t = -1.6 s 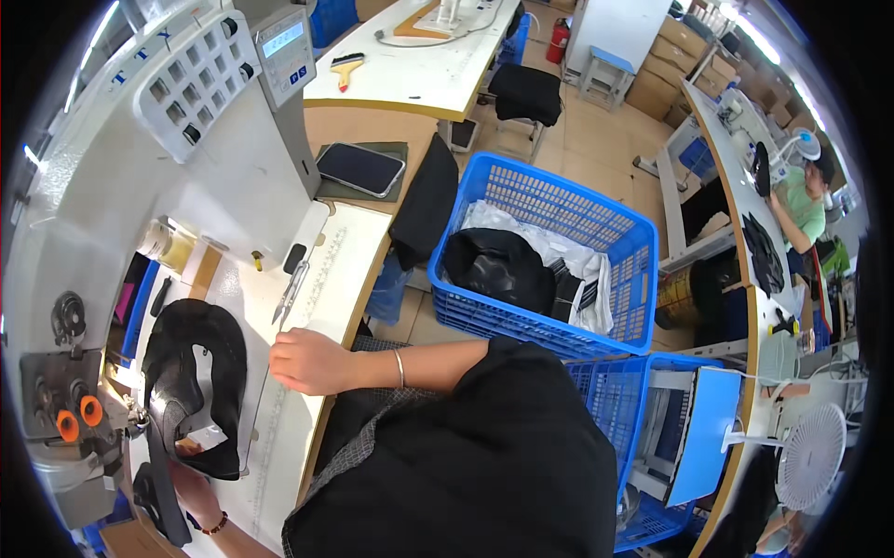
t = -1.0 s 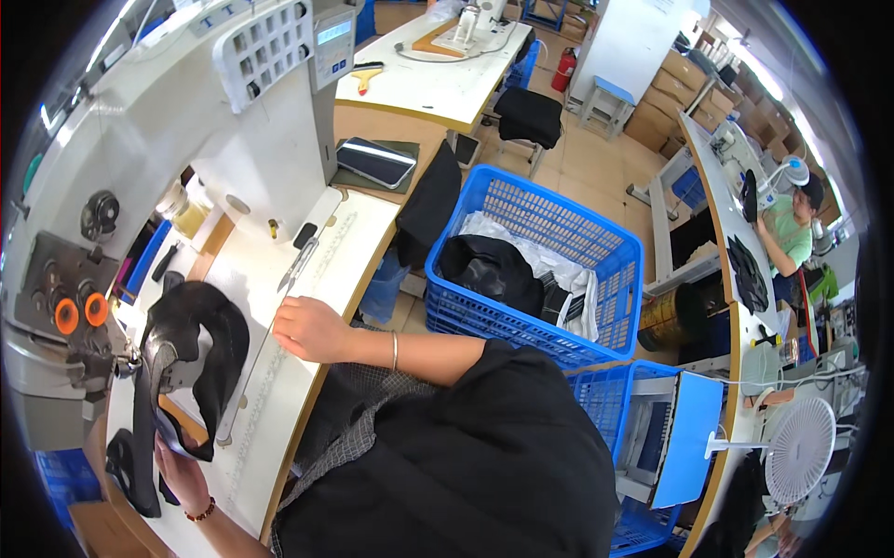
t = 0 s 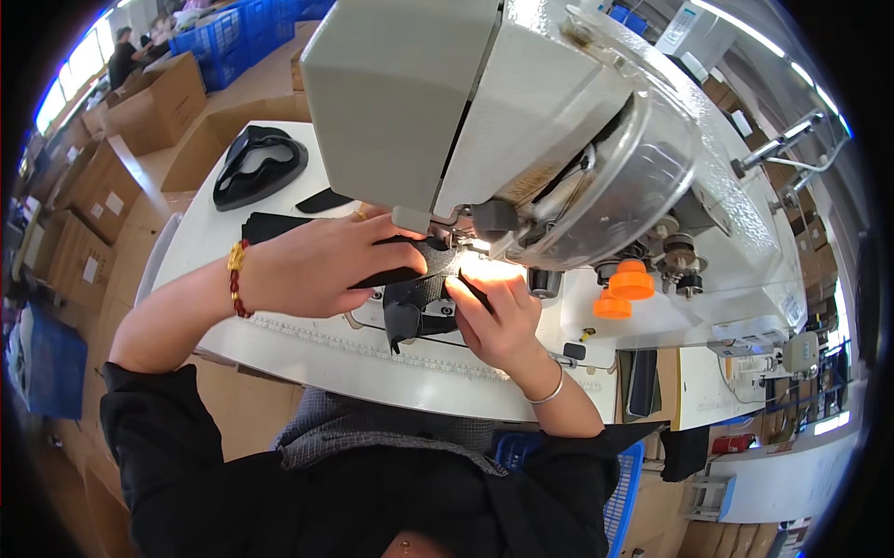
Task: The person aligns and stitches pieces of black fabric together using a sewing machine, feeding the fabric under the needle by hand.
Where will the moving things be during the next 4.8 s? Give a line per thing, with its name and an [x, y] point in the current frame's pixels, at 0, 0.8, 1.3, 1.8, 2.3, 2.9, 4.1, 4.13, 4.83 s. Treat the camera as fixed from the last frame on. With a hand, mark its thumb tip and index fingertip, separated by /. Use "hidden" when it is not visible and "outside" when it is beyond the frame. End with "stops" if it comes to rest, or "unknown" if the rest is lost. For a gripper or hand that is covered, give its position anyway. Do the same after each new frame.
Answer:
black mesh shoe upper: [416, 290] [421, 289] [416, 295] [423, 300] [442, 307] [452, 311] stops
curved black fabric strip: [356, 272] [362, 281] [364, 275] [385, 274] [419, 275] [428, 280] [391, 347] stops
left hand: [368, 291]/[420, 260] [362, 298]/[409, 281] [366, 288]/[415, 274] [380, 307]/[423, 273] [419, 315]/[438, 275] [434, 303]/[444, 267] [397, 326]/[419, 310] [398, 325]/[420, 309] [406, 315]/[424, 297]
right hand: [463, 304]/[452, 283] [465, 310]/[449, 293] [463, 301]/[454, 284] [469, 299]/[456, 274] [427, 330]/[420, 310] [438, 313]/[432, 303] [430, 332]/[438, 351] [429, 334]/[437, 348] [439, 320]/[464, 328]

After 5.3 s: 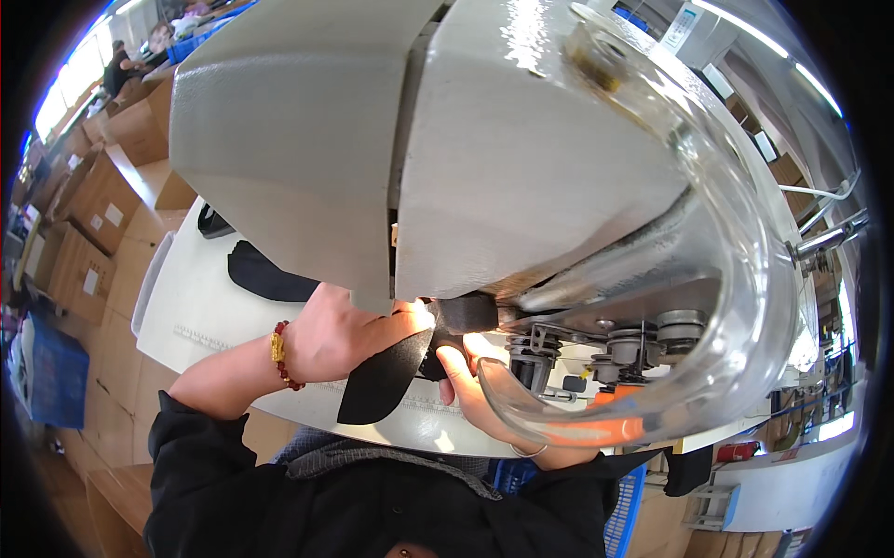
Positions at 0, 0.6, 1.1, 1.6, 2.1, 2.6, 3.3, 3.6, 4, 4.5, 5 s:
black mesh shoe upper: [441, 349] [442, 346] [440, 346] [438, 341] [440, 339] [448, 336] [426, 368] [424, 360] [434, 348] [449, 344] [445, 324]
curved black fabric strip: [387, 374] [384, 359] [391, 348] [402, 347] [408, 337] [411, 334] [415, 335] [418, 323] [420, 312] [422, 306] hidden
left hand: [404, 331]/[420, 314] [397, 339]/[418, 315] [388, 341]/[385, 329] [387, 325]/[393, 320] [382, 309]/[396, 302] [382, 342]/[392, 325] [386, 349]/[391, 346] [391, 322]/[393, 322] [390, 315]/[389, 310] [405, 320]/[405, 304] [396, 307]/[403, 254]
right hand: [440, 355]/[441, 358] [451, 351]/[449, 332] [449, 361]/[430, 363] [447, 356]/[442, 339] [459, 353]/[455, 322] [443, 375]/[458, 363] [439, 395]/[478, 383] [476, 382]/[482, 361] [468, 355]/[476, 324] [489, 353]/[498, 318] [430, 370]/[437, 340]

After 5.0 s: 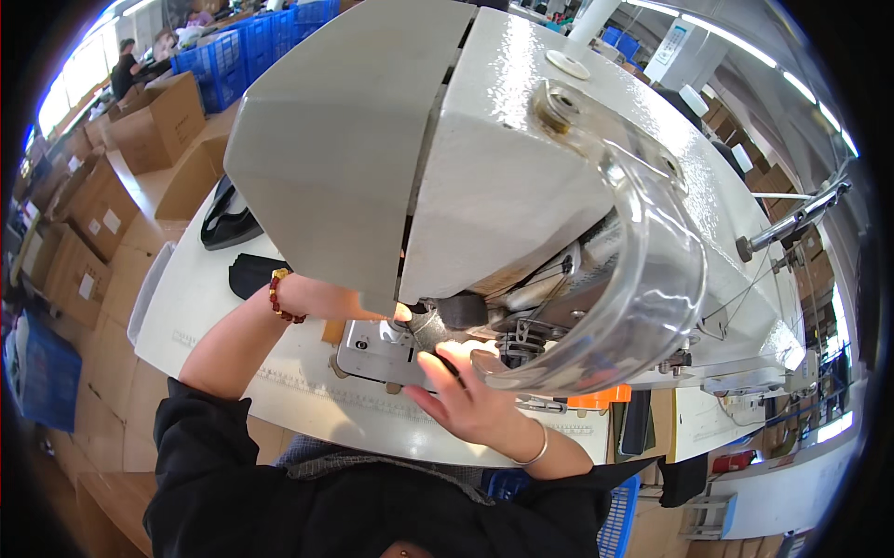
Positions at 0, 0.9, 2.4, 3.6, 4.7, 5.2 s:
black mesh shoe upper: [440, 339] hidden hidden [230, 219] stops
black mesh shoe upper: hidden hidden hidden [612, 531] [418, 351] [423, 351]
curved black fabric strip: hidden hidden hidden [299, 282] [320, 308] [313, 309]
left hand: [394, 320]/[401, 268] [411, 315]/[410, 277] [235, 222]/[236, 209] [313, 296]/[321, 262] [400, 363]/[405, 338] [402, 354]/[409, 334]
right hand: [426, 381]/[432, 351] [474, 359]/[475, 346] [641, 490]/[641, 480] [630, 534]/[640, 531] [434, 380]/[428, 368] [434, 380]/[425, 364]

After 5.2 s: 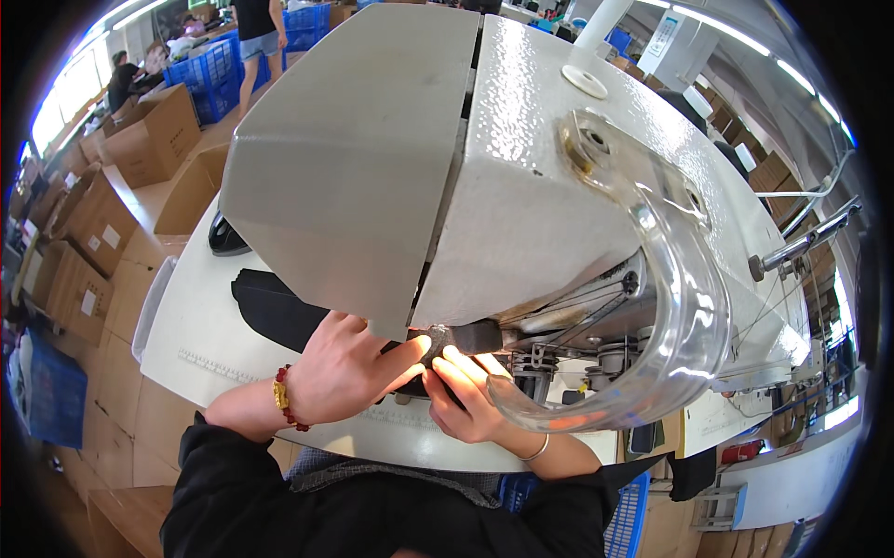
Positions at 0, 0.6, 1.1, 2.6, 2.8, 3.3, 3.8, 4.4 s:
black mesh shoe upper: [430, 363] [456, 369] [441, 361] [431, 369] [442, 374] [447, 373] [443, 361] [446, 362]
curved black fabric strip: [319, 326] [321, 327] [324, 329] [407, 344] [417, 346] [420, 335] [373, 411] [386, 414]
left hand: [410, 367]/[415, 348] [414, 379]/[422, 347] [423, 368]/[425, 338] [408, 390]/[428, 349] [417, 376]/[430, 339] [415, 372]/[424, 345] [378, 387]/[407, 378] [393, 392]/[412, 376]
right hand: [442, 390]/[432, 375] [476, 390]/[470, 366] [464, 377]/[462, 350] [428, 385]/[416, 372] [430, 384]/[421, 371] [434, 376]/[429, 384] [427, 390]/[425, 404] [417, 401]/[440, 409]

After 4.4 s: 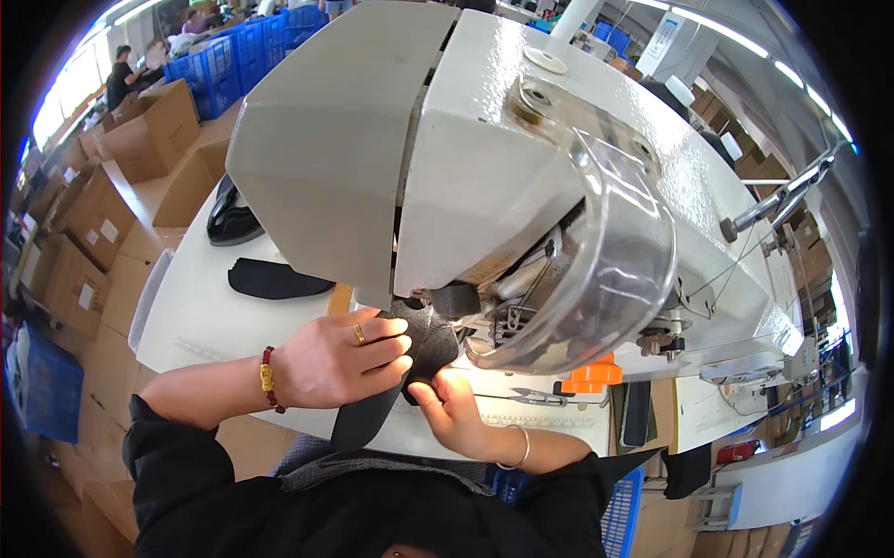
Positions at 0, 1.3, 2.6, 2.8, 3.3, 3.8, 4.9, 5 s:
black mesh shoe upper: [434, 349] [433, 351] [435, 350] [440, 347] [426, 375] [422, 366] [434, 340] [427, 332]
curved black fabric strip: [374, 398] [383, 370] [401, 344] [407, 343] [409, 340] [409, 329] hidden hidden
left hand: [382, 376]/[400, 360] [389, 344]/[402, 332] [390, 330]/[392, 312] [382, 352]/[387, 329] [386, 363]/[385, 356] [382, 341]/[388, 334] [393, 318]/[390, 292] [398, 313]/[392, 280]
right hand: [406, 388]/[429, 396] [439, 358]/[443, 389] [458, 351]/[459, 334] [447, 378]/[451, 360] [427, 410]/[475, 391] [438, 385]/[434, 370] [429, 375]/[432, 350] [430, 374]/[432, 350]

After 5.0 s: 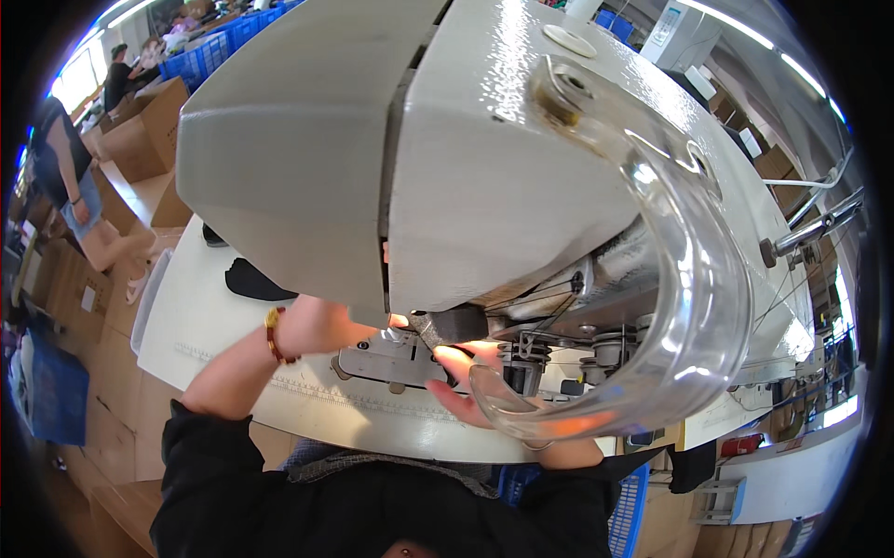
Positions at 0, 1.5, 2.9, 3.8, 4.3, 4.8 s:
black mesh shoe upper: [430, 335] hidden hidden [209, 201] [199, 218] [199, 218]
black mesh shoe upper: hidden hidden [556, 491] [624, 507] [474, 383] [407, 351]
curved black fabric strip: [261, 282] [261, 282] [261, 282] [261, 282] [277, 283] [283, 313]
left hand: [399, 315]/[392, 281] [408, 314]/[409, 280] [238, 215]/[245, 194] [264, 217]/[255, 178] [313, 304]/[321, 272] [364, 353]/[388, 325]
right hand: [434, 377]/[436, 353] [486, 350]/[468, 329] [562, 492]/[578, 493] [645, 520]/[656, 516] [523, 403]/[509, 382] [431, 374]/[417, 362]

